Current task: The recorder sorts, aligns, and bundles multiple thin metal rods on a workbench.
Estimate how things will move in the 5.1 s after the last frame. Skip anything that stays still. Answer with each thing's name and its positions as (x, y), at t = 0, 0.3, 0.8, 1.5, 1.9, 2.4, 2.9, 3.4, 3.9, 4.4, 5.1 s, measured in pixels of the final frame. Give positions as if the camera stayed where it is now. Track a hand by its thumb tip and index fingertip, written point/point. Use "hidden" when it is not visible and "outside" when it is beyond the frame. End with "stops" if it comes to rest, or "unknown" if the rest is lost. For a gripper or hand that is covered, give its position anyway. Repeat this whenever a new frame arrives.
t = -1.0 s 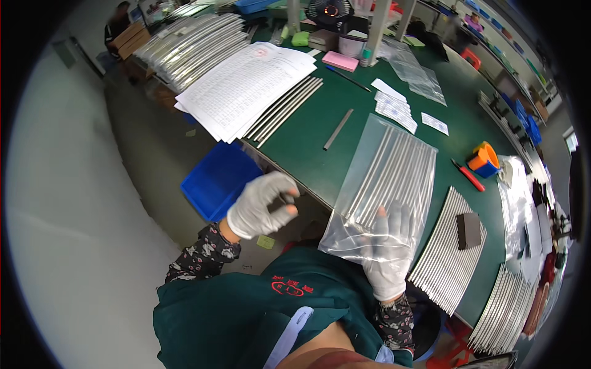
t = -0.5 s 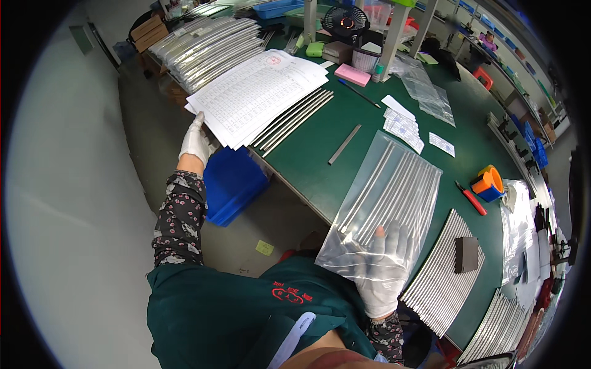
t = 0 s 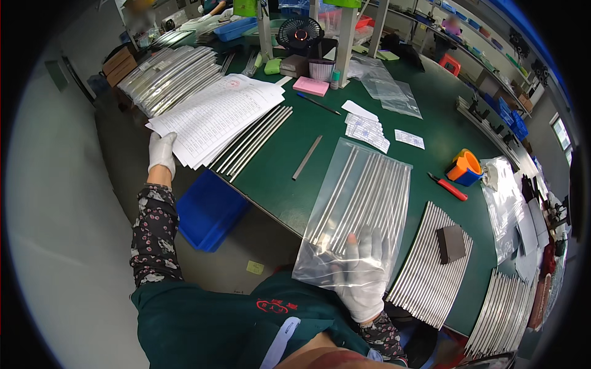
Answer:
stack of white printed papers: (217, 115) (209, 88) (437, 67) (401, 101) (390, 95) stops
dark gray sanding block: (451, 244) (451, 244) (451, 244) (451, 244) (451, 244) (473, 243) (484, 270) stops
bundle of thin metal rods: (432, 265) (432, 265) (432, 265) (432, 265) (432, 265) (433, 272) (431, 272) (421, 279) (421, 291) (488, 253) (474, 215)
left hand: (175, 133)/(169, 125) (183, 85)/(172, 69) (390, 26)/(384, 10) (382, 87)/(379, 89) (415, 164)/(430, 141) (401, 266)/(431, 264) (400, 276)/(435, 271) (396, 296)/(436, 311) (405, 309)/(433, 311) (481, 276)/(508, 255) (459, 250)/(476, 224)
right hand: (339, 267)/(352, 232) (339, 268)/(356, 232) (341, 271)/(357, 238) (352, 261)/(358, 240) (353, 325)/(352, 304) (467, 253)/(486, 242) (455, 290)/(458, 306) (425, 306)/(426, 313) (415, 321)/(401, 316) (526, 298)/(501, 290) (481, 208)/(510, 199)

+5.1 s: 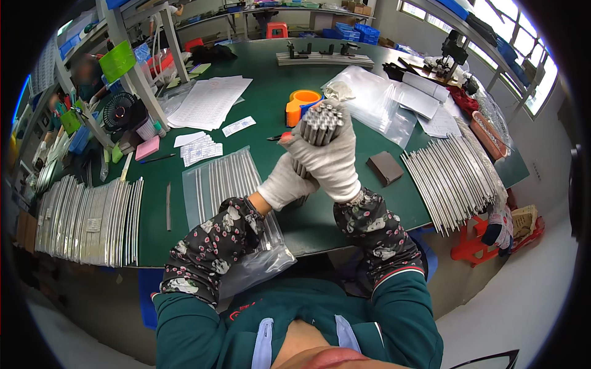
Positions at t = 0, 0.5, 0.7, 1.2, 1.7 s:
bundle of thin metal rods: (312, 143) (305, 147) stops
left hand: (323, 181)/(321, 149) (326, 130)/(317, 102) (319, 127)/(313, 104) (312, 126)/(305, 105) (311, 125)/(304, 106)
right hand: (282, 139)/(314, 102) (314, 117)/(306, 98) stops

